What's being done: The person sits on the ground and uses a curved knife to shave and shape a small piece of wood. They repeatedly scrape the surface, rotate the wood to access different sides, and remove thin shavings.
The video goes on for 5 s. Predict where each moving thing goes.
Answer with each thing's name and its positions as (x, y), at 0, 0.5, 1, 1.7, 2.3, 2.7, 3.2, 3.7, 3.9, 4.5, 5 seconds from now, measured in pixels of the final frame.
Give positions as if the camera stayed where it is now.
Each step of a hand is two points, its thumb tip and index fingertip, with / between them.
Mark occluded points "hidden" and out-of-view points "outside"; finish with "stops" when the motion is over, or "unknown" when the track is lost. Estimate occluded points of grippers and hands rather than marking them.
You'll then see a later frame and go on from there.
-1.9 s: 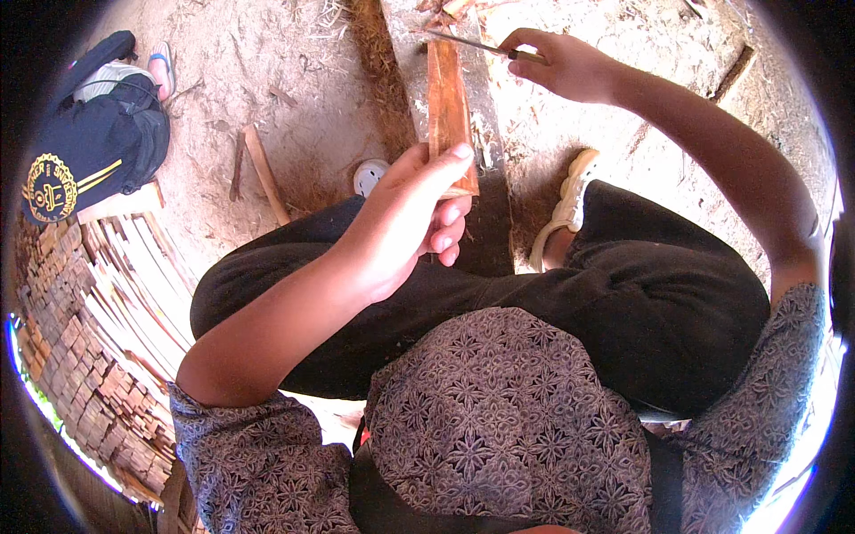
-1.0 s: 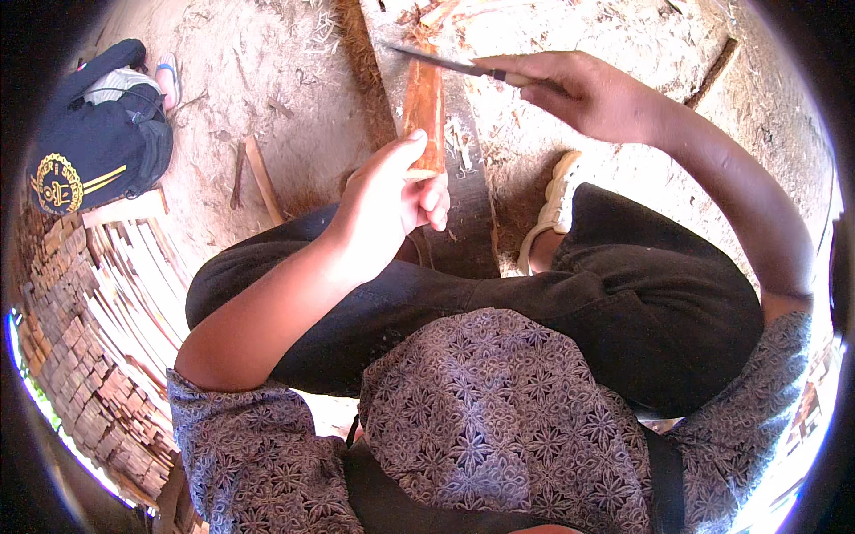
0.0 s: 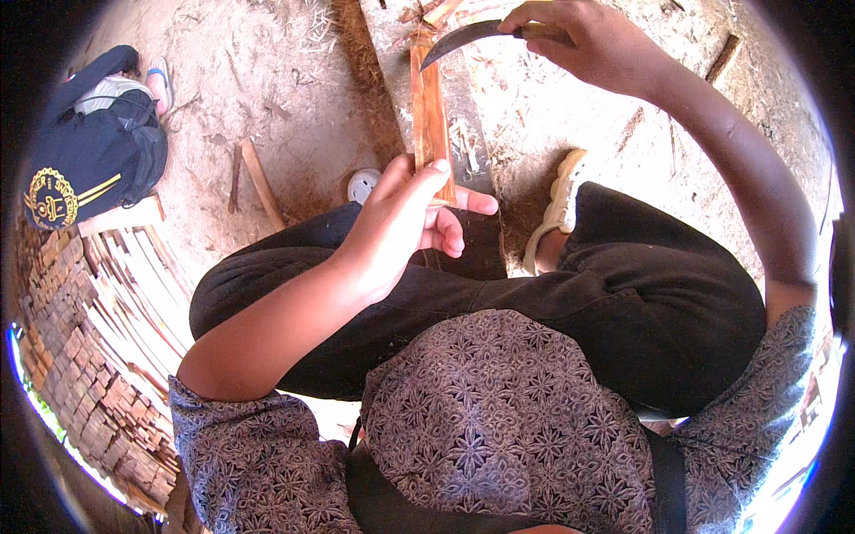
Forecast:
curved knife: (497, 28) (492, 17) (490, 28) (517, 34) (546, 42) (492, 40) (520, 23) (511, 45) (512, 46) (511, 41) (499, 44)
small orange-brown piece of wood: (430, 117) (431, 120) (429, 122) (439, 124) (410, 109) (411, 108) (386, 64) (399, 70) stops
left hand: (438, 158)/(457, 166) (442, 171)/(454, 175) (434, 169)/(442, 180) (429, 167)/(438, 175) (415, 152)/(422, 161) (417, 162)/(423, 160) (347, 105)/(331, 80) (334, 58)/(335, 49) (335, 50)/(335, 45) stops
right hand: (525, 36)/(514, 29) (516, 19)/(501, 22) (521, 36)/(511, 33) (554, 51)/(545, 44) (576, 57)/(564, 43) (521, 57)/(514, 42) (556, 39)/(541, 27) (535, 56)/(529, 45) (542, 57)/(534, 50) (532, 49)/(525, 40) (518, 52)/(512, 47)

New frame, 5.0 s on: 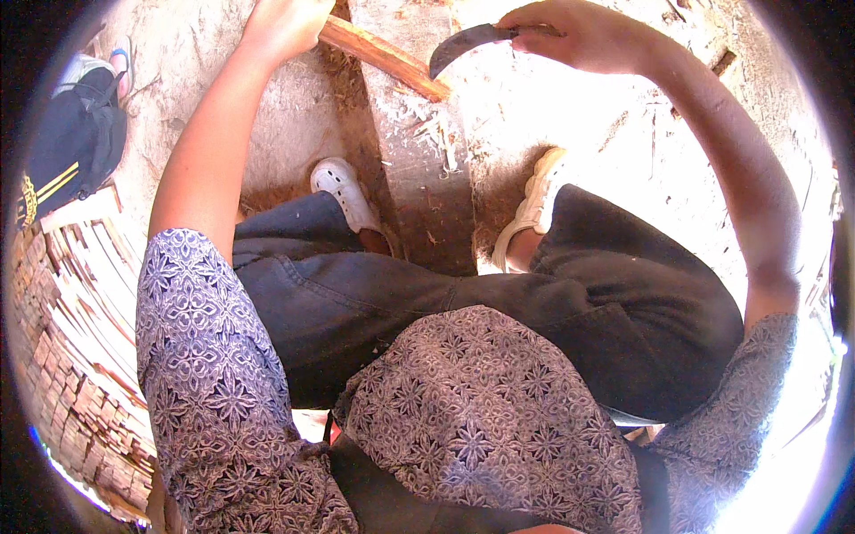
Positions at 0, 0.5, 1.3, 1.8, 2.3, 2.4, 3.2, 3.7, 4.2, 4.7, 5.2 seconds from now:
curved knife: (494, 33) (499, 47) (509, 56) (509, 49) (509, 52) (507, 51) (509, 54) (509, 68) (506, 58) (516, 57) (505, 55)
right hand: (515, 46)/(506, 38) (516, 52)/(513, 65) (528, 61)/(527, 63) (537, 60)/(533, 48) (537, 67)/(531, 56) (530, 63)/(523, 53) (529, 66)/(526, 54) (527, 77)/(524, 95) (525, 71)/(524, 63) (535, 66)/(537, 64) (523, 66)/(523, 62)

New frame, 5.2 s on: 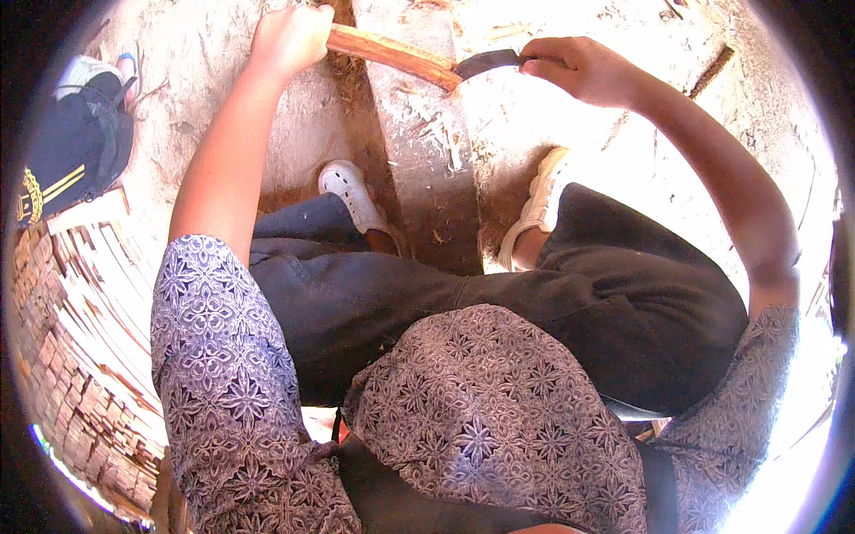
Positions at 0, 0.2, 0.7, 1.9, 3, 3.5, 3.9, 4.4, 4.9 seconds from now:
curved knife: (508, 57) (509, 72) (498, 61) (540, 68) (558, 83) (563, 75) (575, 82) (543, 78) (541, 58)
small orange-brown piece of wood: (389, 52) (390, 55) (387, 54) (377, 54) (481, 77) (481, 77) (481, 77) (481, 77) (491, 73)
left hand: (315, 28)/(316, 20) (317, 32)/(317, 24) (314, 30)/(317, 26) (344, 47)/(342, 30) (417, 120)/(396, 87) (414, 36)/(429, 15) (422, 43)/(428, 30) (403, 66)/(425, 38) (461, 85)/(480, 46)
right hand: (525, 67)/(525, 64) (527, 81)/(523, 96) (517, 67)/(516, 62) (572, 95)/(555, 92) (604, 118)/(587, 93) (623, 106)/(612, 101) (619, 115)/(601, 89) (597, 104)/(582, 82) (593, 94)/(571, 66)

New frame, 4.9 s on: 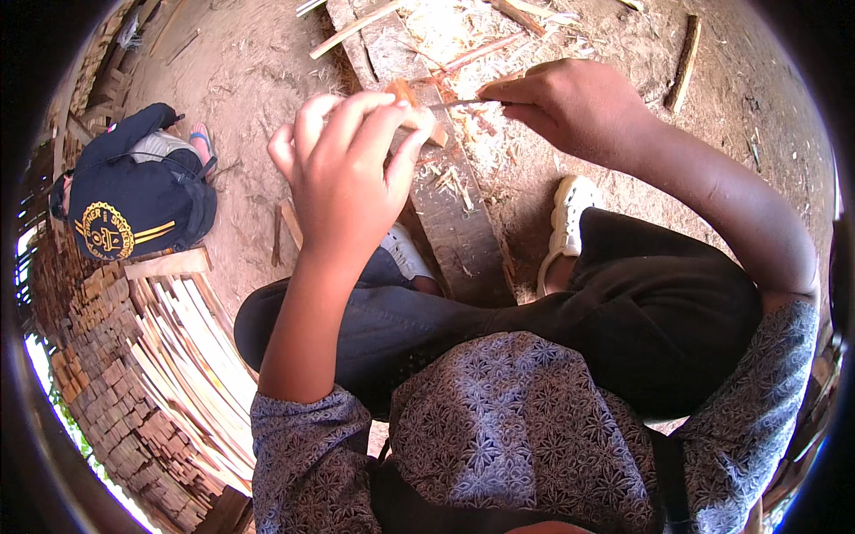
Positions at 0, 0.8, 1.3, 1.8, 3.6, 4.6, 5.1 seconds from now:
curved knife: (470, 101) (444, 170) (439, 140) (463, 161) (479, 168) (469, 157) (458, 162)
small orange-brown piece of wood: (425, 125) (422, 175) (415, 160) (433, 171) (462, 196) (455, 188) (448, 191)
left hand: (410, 139)/(407, 112) (410, 214)/(402, 201) (405, 194)/(393, 178) (432, 212)/(422, 195) (475, 240)/(459, 226) (469, 235)/(446, 224) (461, 231)/(437, 221)
right hand: (515, 111)/(497, 98) (530, 183)/(484, 160) (510, 145)/(473, 133) (518, 164)/(496, 149) (503, 173)/(496, 162) (495, 158)/(485, 145) (485, 154)/(480, 147)

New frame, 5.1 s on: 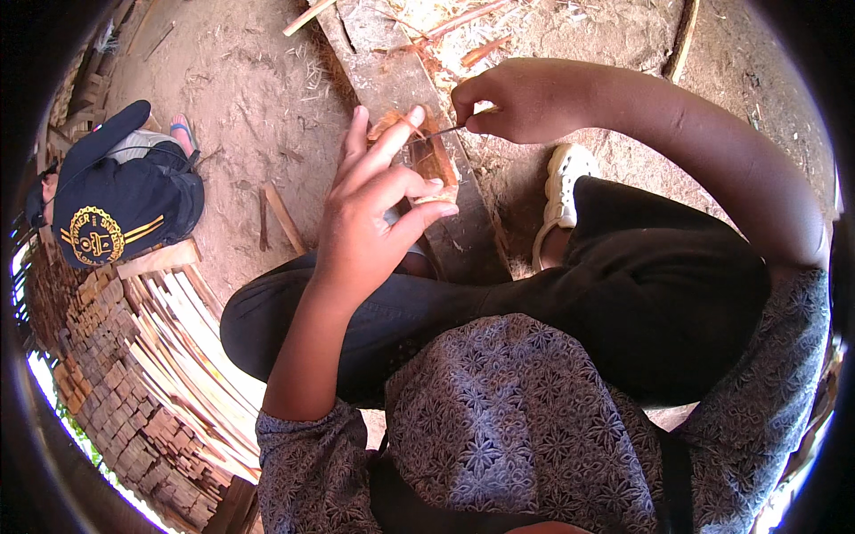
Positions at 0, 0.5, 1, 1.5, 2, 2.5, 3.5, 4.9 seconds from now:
curved knife: (444, 132) (422, 108) (449, 109) (418, 106) (452, 105) (428, 99) (430, 96) (471, 85)
small orange-brown piece of wood: (433, 163) (427, 141) (431, 158) (409, 144) (429, 164) (409, 148) (395, 148) (400, 146)
left hand: (447, 205)/(421, 196) (442, 177)/(416, 170) (448, 199)/(423, 190) (415, 174)/(389, 167) (447, 206)/(419, 200) (420, 178)/(394, 172) (410, 183)/(383, 176) (390, 214)/(405, 187)
right hand: (472, 123)/(466, 116) (459, 107)/(445, 99) (466, 111)/(463, 101) (462, 101)/(446, 93) (474, 106)/(471, 96) (465, 95)/(451, 86) (465, 92)/(456, 86) (493, 85)/(491, 82)

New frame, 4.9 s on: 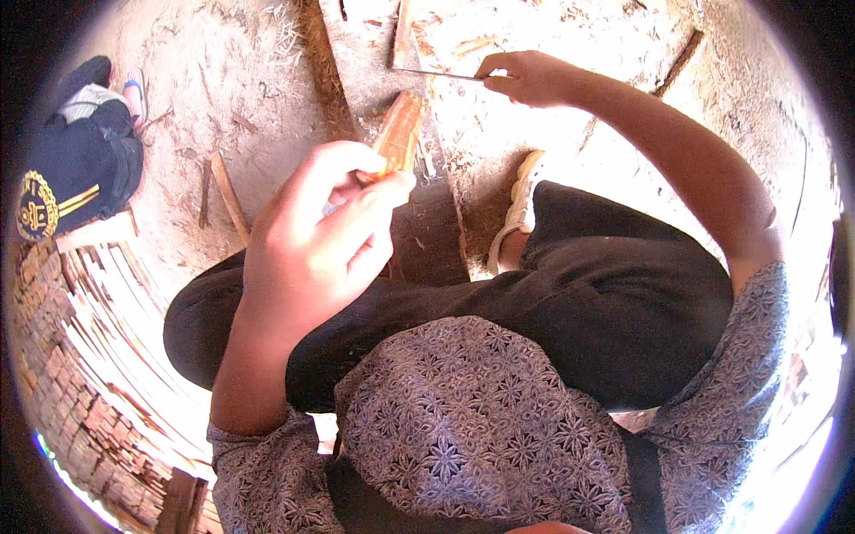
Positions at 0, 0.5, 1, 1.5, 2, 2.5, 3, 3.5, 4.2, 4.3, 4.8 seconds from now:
curved knife: (461, 76) (456, 95) (452, 106) (449, 133) (438, 132) (471, 103) (443, 119) (440, 124) (418, 128) (421, 127) (424, 99)
small orange-brown piece of wood: (398, 136) (394, 106) (406, 113) (416, 109) (410, 106) (402, 108) (406, 107) (403, 113) (396, 113) (396, 115) (394, 126)
left hand: (373, 213)/(398, 186) (351, 161)/(368, 125) (395, 154)/(384, 145) (415, 150)/(410, 150) (409, 146)/(401, 146) (398, 144)/(387, 149) (399, 144)/(390, 147) (398, 151)/(385, 159) (390, 155)/(378, 158) (395, 158)/(384, 161) (395, 169)/(390, 169)
right hand: (485, 81)/(481, 77) (481, 111)/(468, 97) (506, 143)/(476, 108) (518, 182)/(486, 141) (509, 181)/(478, 140) (507, 138)/(496, 120) (500, 157)/(470, 125) (496, 156)/(473, 126) (474, 162)/(450, 127) (468, 162)/(448, 130) (456, 114)/(451, 99)

